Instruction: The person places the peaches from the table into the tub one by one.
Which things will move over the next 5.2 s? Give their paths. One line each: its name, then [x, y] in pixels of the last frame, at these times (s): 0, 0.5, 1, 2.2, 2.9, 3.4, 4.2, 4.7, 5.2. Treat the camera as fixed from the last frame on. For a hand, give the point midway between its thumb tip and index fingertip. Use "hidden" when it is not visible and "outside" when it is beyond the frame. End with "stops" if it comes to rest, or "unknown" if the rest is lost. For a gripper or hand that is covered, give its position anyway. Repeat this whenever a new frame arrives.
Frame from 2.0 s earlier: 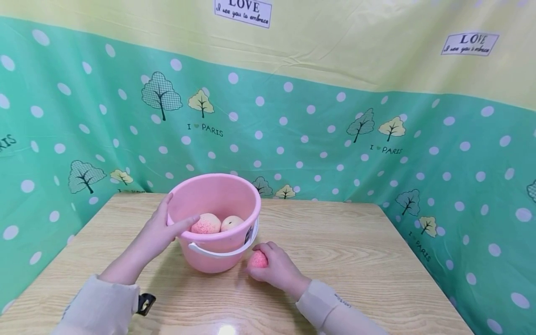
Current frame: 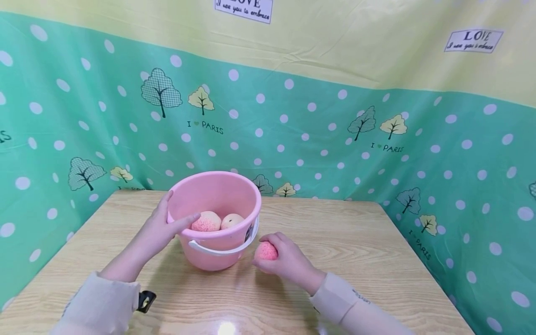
pink and cream peach: [265, 253] [267, 250] [268, 247] [269, 239] [269, 234] [271, 229] [275, 216] [275, 212] [273, 207]
right hand: [251, 254] [252, 251] [253, 249] [254, 240] [254, 235] [255, 230] [259, 215] [259, 211] [257, 206]

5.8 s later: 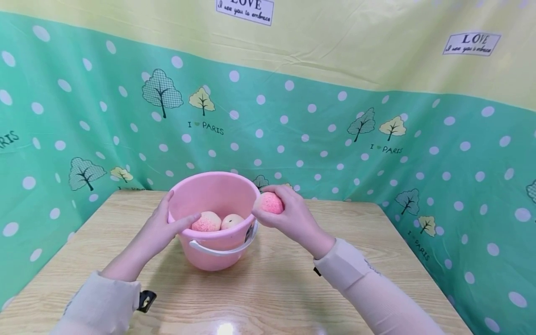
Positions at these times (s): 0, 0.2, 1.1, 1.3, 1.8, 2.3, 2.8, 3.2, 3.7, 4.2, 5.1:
pink and cream peach: [268, 204] [266, 204] [259, 201] [257, 200] [254, 198] [251, 196] [248, 195] [244, 193] [240, 190] [236, 188] [225, 187]
right hand: [254, 203] [252, 203] [245, 199] [244, 199] [240, 196] [238, 193] [234, 192] [230, 191] [226, 188] [223, 184] [211, 185]

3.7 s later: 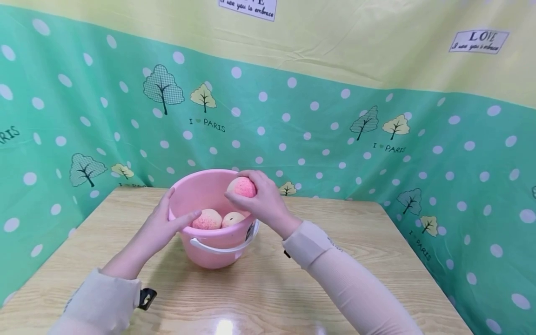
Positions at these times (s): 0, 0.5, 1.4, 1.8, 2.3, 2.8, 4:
pink and cream peach: [241, 189] [238, 187] [226, 185] [221, 186] [216, 184] [211, 184] [218, 209]
right hand: [228, 186] [224, 183] [212, 183] [208, 183] [202, 181] stops

